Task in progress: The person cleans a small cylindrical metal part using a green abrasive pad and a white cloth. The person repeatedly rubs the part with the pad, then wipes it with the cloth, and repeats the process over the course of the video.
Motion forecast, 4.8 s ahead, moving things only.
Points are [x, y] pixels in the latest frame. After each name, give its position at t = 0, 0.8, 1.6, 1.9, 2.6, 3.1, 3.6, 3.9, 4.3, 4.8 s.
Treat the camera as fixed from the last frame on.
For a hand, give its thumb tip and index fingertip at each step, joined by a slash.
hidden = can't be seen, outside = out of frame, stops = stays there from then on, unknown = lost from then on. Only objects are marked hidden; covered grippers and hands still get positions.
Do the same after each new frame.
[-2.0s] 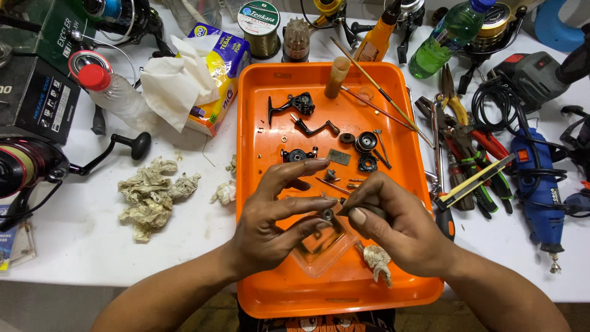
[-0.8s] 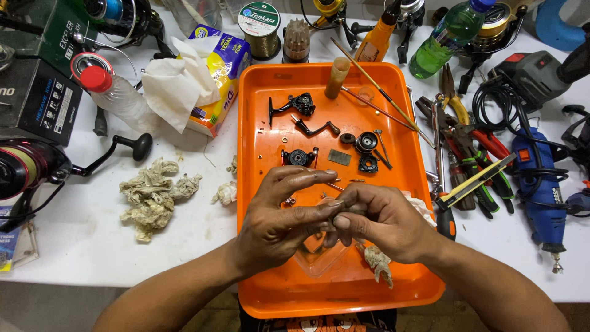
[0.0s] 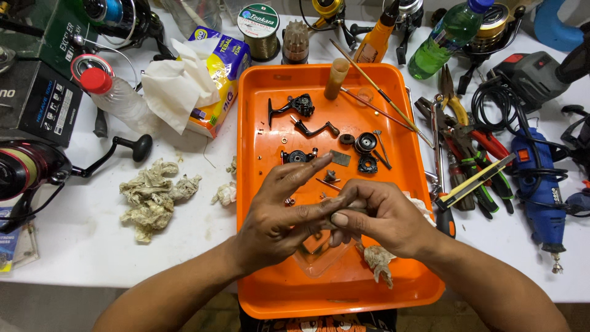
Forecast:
small cylindrical metal part: [325, 223] hidden hidden hidden hidden hidden hidden hidden hidden [325, 167]
dark green abrasive pad: [348, 210] [337, 190] [332, 173] [337, 143] [336, 158] [333, 160] [338, 165] [339, 162] [344, 163] [333, 160]
left hand: [329, 219]/[342, 200] [331, 227]/[348, 184] [328, 207]/[344, 165] [330, 177]/[343, 132] [327, 195]/[339, 141] [330, 190]/[342, 147] [338, 192]/[342, 152] [343, 198]/[345, 146] [338, 202]/[341, 139] [327, 176]/[327, 156]
right hand: [336, 218]/[329, 213] [339, 194]/[341, 195] [334, 177]/[336, 182] [341, 145]/[343, 146] [337, 162]/[338, 155] [335, 163]/[335, 164] [330, 170]/[332, 167] [330, 167]/[330, 165] [331, 163]/[330, 163] [331, 161]/[328, 167]

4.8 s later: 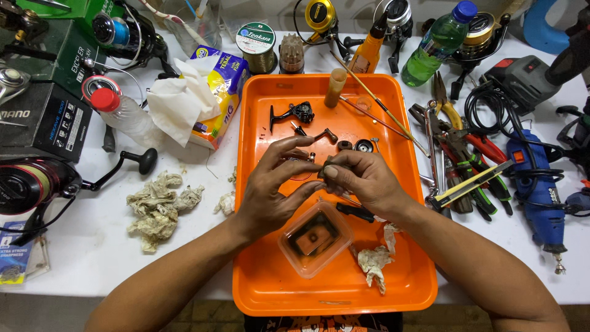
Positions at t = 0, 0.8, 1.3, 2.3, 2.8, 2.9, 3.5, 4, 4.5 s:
left hand: [323, 182]/[322, 163] [323, 181]/[327, 166] [326, 187]/[331, 157] [319, 185]/[326, 153] [319, 173]/[323, 153] [316, 172]/[321, 153] [323, 177]/[329, 159] [329, 183]/[339, 150] [330, 184]/[338, 151]
right hand: [327, 168]/[325, 174] [327, 177]/[326, 179] [326, 172]/[326, 175] [328, 171]/[327, 174] [328, 166]/[317, 173] [333, 158]/[318, 163] [325, 178]/[323, 176] [332, 165]/[330, 169] [332, 161]/[332, 169]

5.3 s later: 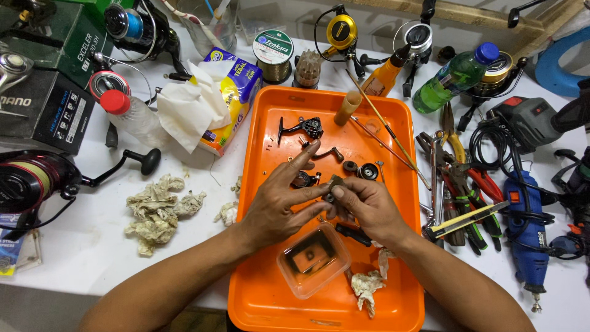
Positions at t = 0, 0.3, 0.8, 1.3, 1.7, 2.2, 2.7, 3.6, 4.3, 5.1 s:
dark green abrasive pad: [336, 185] [336, 189] [337, 187] [335, 191] [336, 188] [338, 184] [340, 184] [335, 190] [338, 194] [339, 201]
left hand: [330, 204]/[333, 186] [324, 194]/[331, 181] [327, 199]/[329, 187] [330, 202]/[334, 196] [328, 203]/[337, 193] [327, 212]/[344, 185] [334, 215]/[346, 182] [328, 197]/[333, 189] [328, 201]/[334, 192] [331, 208]/[337, 203]
right hand: [335, 188]/[329, 199] [342, 182]/[322, 197] [337, 186]/[331, 205] [334, 197]/[328, 211] [332, 194]/[330, 201] [339, 189]/[334, 194] [339, 185]/[339, 197] [333, 192]/[326, 203] [342, 195]/[326, 207] [331, 206]/[328, 208]

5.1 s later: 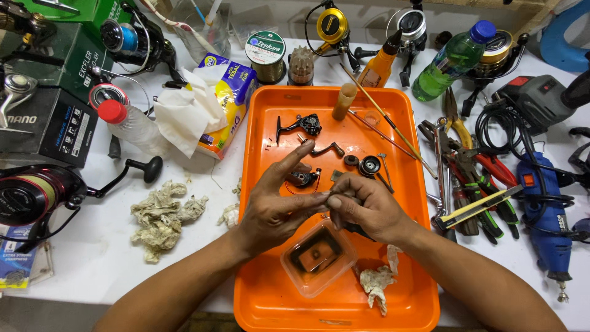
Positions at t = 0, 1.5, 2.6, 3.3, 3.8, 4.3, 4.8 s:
left hand: [327, 202]/[332, 196] [324, 204]/[328, 190] [328, 201]/[326, 194] [329, 205]/[331, 192] [328, 199]/[317, 188] [335, 214]/[331, 198] [330, 214]/[338, 184]
right hand: [329, 202]/[327, 204] [334, 194]/[327, 196] [329, 198]/[325, 202] [330, 202]/[328, 203] [339, 189]/[336, 186] [330, 205]/[328, 206] [335, 187]/[328, 192]

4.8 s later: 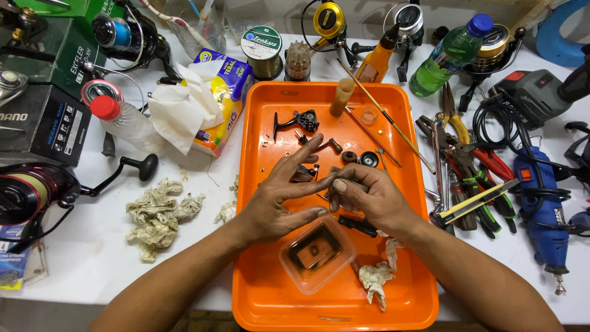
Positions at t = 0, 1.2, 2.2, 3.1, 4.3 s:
left hand: [329, 209]/[336, 179] [328, 202]/[332, 182] [328, 199]/[333, 188] [330, 216]/[342, 172] [326, 224]/[340, 170]
right hand: [333, 182]/[326, 187] [331, 187]/[328, 207] [328, 197]/[321, 199] [334, 183]/[332, 188] [336, 182]/[334, 184]

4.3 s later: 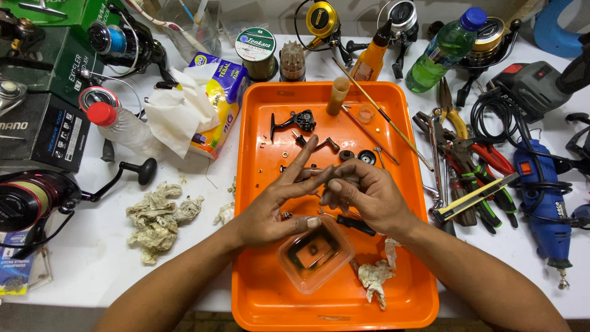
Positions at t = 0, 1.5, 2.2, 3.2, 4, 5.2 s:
dark green abrasive pad: [340, 179] [341, 179] [341, 179] [336, 177] [342, 180] [328, 189]
left hand: [320, 224]/[333, 169] [322, 235]/[334, 168] [321, 236]/[332, 165] [325, 238]/[335, 171] [323, 236]/[335, 174] [326, 200]/[328, 186]
right hand: [330, 181]/[329, 183] [335, 182]/[331, 182] [334, 183]/[331, 180] [336, 180]/[331, 182] [333, 184]/[332, 187] [327, 189]/[318, 196]

